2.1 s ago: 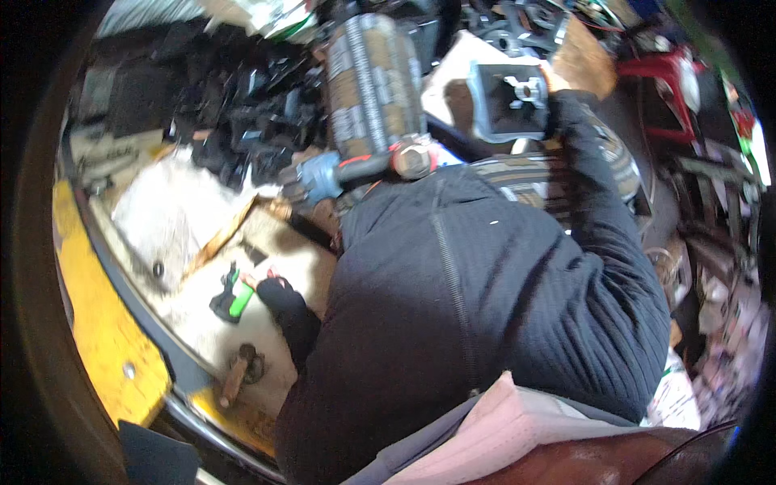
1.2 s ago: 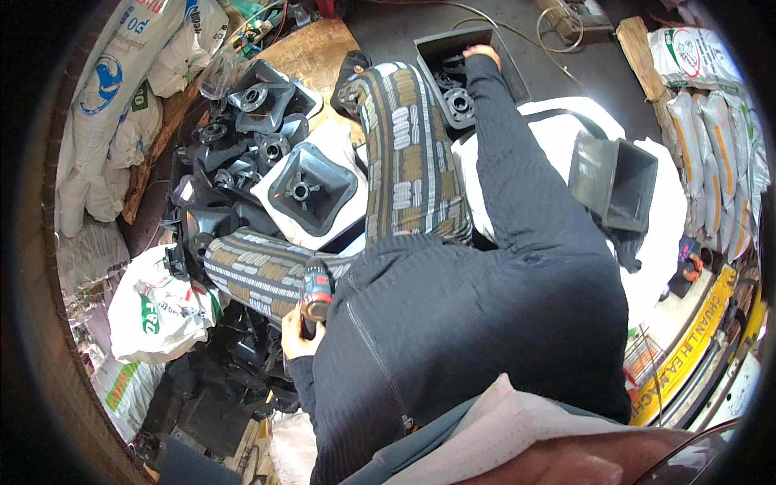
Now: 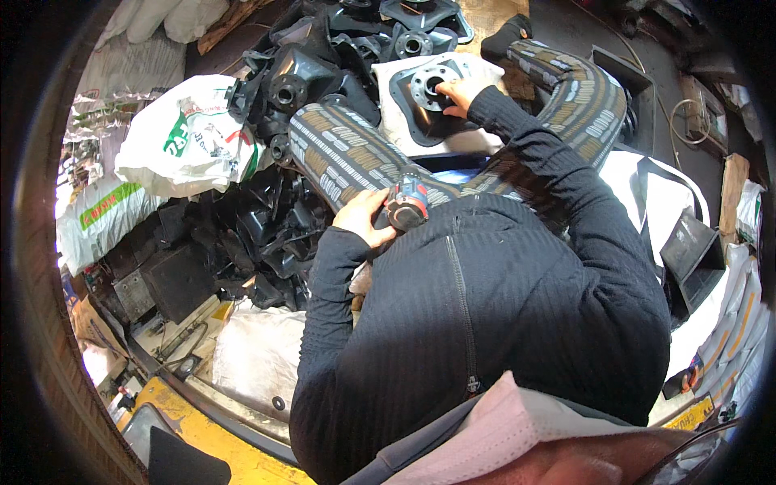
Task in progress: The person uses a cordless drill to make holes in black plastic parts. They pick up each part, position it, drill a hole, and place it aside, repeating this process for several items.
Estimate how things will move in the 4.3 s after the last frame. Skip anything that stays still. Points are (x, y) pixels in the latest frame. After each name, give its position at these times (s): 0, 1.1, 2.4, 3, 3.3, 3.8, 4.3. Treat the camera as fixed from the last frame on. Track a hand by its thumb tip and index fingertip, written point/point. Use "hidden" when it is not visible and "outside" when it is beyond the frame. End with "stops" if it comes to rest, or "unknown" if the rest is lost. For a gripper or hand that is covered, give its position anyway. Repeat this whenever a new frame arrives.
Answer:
blue and red cordless drill: (404, 206) (349, 157) (318, 150) (326, 130) (323, 132) (311, 131) (328, 144)
round black perforated flange: (434, 85) (441, 87) (433, 98) (427, 98) (422, 97) (429, 94) (426, 100)
left hand: (394, 230)/(387, 190) (392, 172)/(382, 153) (367, 149)/(359, 138) (377, 132)/(364, 112) (379, 130)/(362, 107) (370, 130)/(355, 120) (376, 147)/(363, 136)
right hand: (447, 110)/(439, 92) (457, 101)/(434, 95) (464, 94)/(459, 100) (441, 93)/(447, 102) (436, 89)/(445, 101) (446, 89)/(450, 99) (445, 90)/(450, 96)

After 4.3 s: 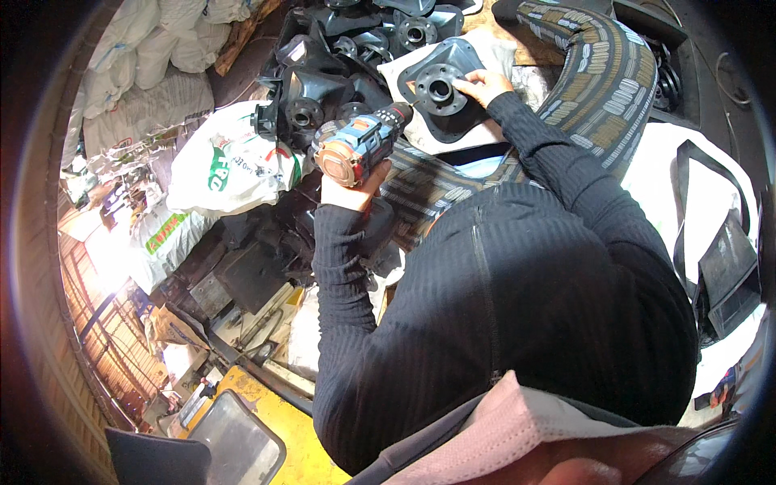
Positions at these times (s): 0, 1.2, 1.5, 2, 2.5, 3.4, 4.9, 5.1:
blue and red cordless drill: (361, 143) (369, 167) (395, 185) (357, 134) (350, 115) (354, 112) (390, 154) (372, 158)
left hand: (385, 166)/(372, 155) (390, 194)/(380, 178) (398, 205)/(396, 165) (375, 161)/(353, 125) (374, 146)/(355, 113) (366, 139)/(355, 112) (408, 186)/(403, 153) (392, 191)/(384, 162)
right hand: (456, 77)/(466, 79) (450, 108)/(444, 108) (457, 113)/(448, 119) (452, 83)/(468, 90) (440, 77)/(454, 84) (443, 83)/(457, 90) (469, 79)/(439, 110) (462, 105)/(448, 107)

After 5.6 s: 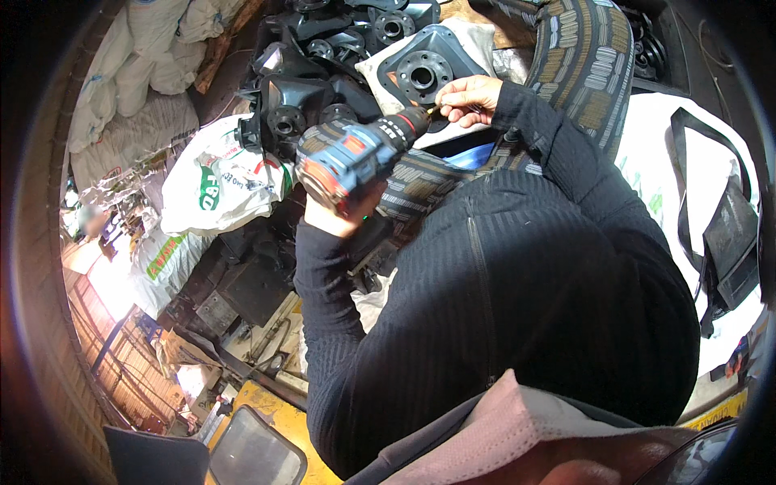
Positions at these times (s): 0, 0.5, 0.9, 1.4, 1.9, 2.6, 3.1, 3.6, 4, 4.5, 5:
blue and red cordless drill: (356, 159) (351, 118) (365, 90) (352, 59) (379, 79) (387, 140) (369, 156) (351, 153) (353, 162) (363, 164) (361, 154)
handful of small screws: hidden hidden hidden hidden hidden (479, 93) (462, 91) (457, 103) (457, 105) hidden hidden
left hand: (379, 184)/(373, 154) (376, 146)/(353, 110) (376, 116)/(362, 95) (368, 80)/(362, 62) (382, 102)/(371, 83) (411, 173)/(399, 132) (393, 181)/(386, 152) (381, 180)/(369, 151) (384, 184)/(370, 162) (384, 181)/(376, 158) (386, 180)/(360, 148)
right hand: (446, 98)/(435, 102) (441, 69)/(448, 72) (436, 78)/(447, 88) (434, 81)/(449, 86) (432, 82)/(452, 88) (478, 56)/(443, 59) (454, 66)/(427, 68) (440, 81)/(419, 85) (438, 82)/(426, 85) (435, 86)/(430, 90) (457, 66)/(458, 70)

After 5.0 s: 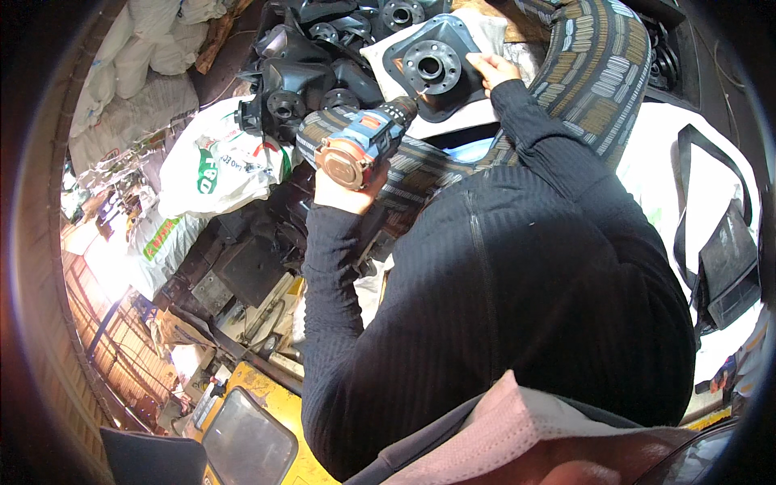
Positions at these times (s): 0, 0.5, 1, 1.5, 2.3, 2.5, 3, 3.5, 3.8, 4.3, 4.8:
blue and red cordless drill: (363, 142) (374, 114) (381, 134) (373, 96) (359, 124) (382, 161) (375, 155) (375, 163) (379, 164) (374, 119) (378, 111)
left hand: (386, 169)/(362, 136) (383, 149)/(363, 110) (384, 159)/(364, 133) (391, 132)/(377, 93) (364, 152)/(364, 126) (406, 190)/(399, 164) (398, 185)/(388, 156) (393, 198)/(387, 163) (396, 198)/(393, 165) (401, 148)/(383, 109) (389, 137)/(382, 111)
right hand: (465, 57)/(466, 60) (440, 65)/(453, 75) (439, 74)/(455, 85) (432, 59)/(447, 69) (467, 53)/(462, 57) (476, 86)/(459, 64) (459, 112)/(433, 68) (466, 124)/(422, 90) (460, 120)/(423, 86) (443, 57)/(450, 69) (431, 56)/(453, 76)

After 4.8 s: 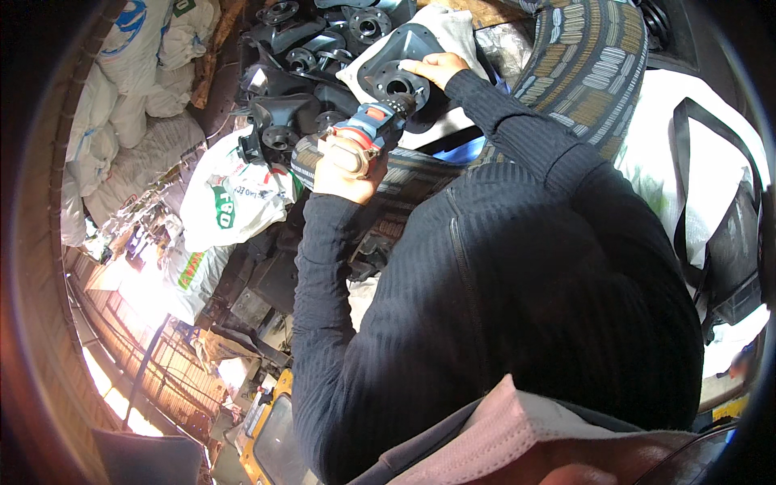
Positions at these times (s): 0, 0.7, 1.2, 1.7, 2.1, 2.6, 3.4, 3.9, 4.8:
blue and red cordless drill: (361, 137) (386, 125) (419, 227) (401, 226) stops
square black plastic horn: (406, 75) (407, 68) (371, 16) outside stops
round black perforated flange: (399, 89) (403, 89) (369, 13) outside stops
white sack with green print: (236, 194) (236, 194) (236, 194) (247, 199) (249, 164) (289, 210) (273, 179) (282, 178) (285, 310)
left hand: (376, 161)/(365, 136) (393, 150)/(373, 127) (430, 244)/(397, 214) (234, 243)/(235, 244) (242, 151)/(230, 169) (323, 206)/(328, 200) (282, 163)/(278, 167) (318, 167)/(320, 166) (323, 298)/(317, 297)
right hand: (404, 66)/(432, 80) (405, 68)/(436, 82) (361, 13)/(376, 12) (386, 10)/(394, 11) outside outside (279, 262)/(262, 252) (293, 167)/(278, 150) (251, 225)/(245, 222)

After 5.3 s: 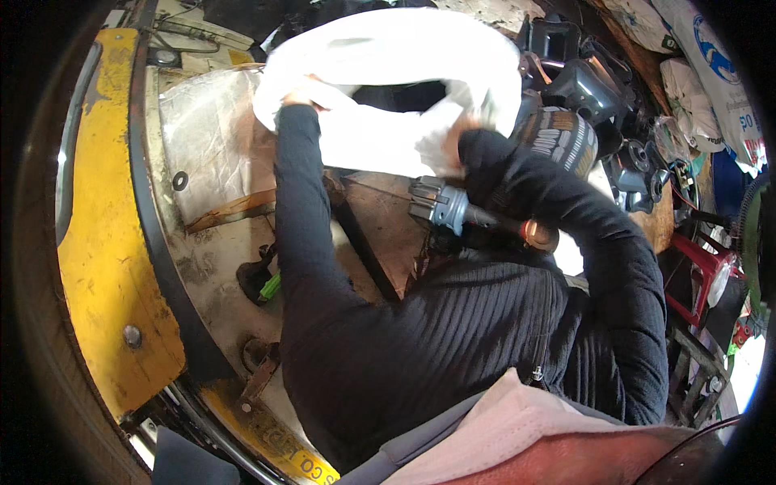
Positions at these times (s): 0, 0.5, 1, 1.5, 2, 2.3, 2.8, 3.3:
blue and red cordless drill: (483, 218) (483, 218) (483, 218) (483, 218) (483, 218) (483, 218) (505, 207) (513, 253)
white sack with green print: (390, 92) (389, 108) (472, 132) (536, 177) stops
square black plastic horn: hidden hidden hidden (385, 69) (604, 230) (585, 221) (587, 232) (587, 232)
left hand: (314, 75)/(319, 78) (402, 139)/(395, 128) (429, 85)/(425, 85) (391, 68)/(370, 56) (498, 73)/(513, 29) (580, 159)/(599, 169) (488, 215)/(492, 191) (487, 244)/(535, 231)
right hand: (442, 164)/(437, 145) (423, 78)/(428, 65) (671, 267)/(670, 250) (569, 228)/(570, 218) (602, 247)/(608, 238) (607, 343)/(607, 349) (582, 335)/(581, 345) (654, 314)/(655, 312)

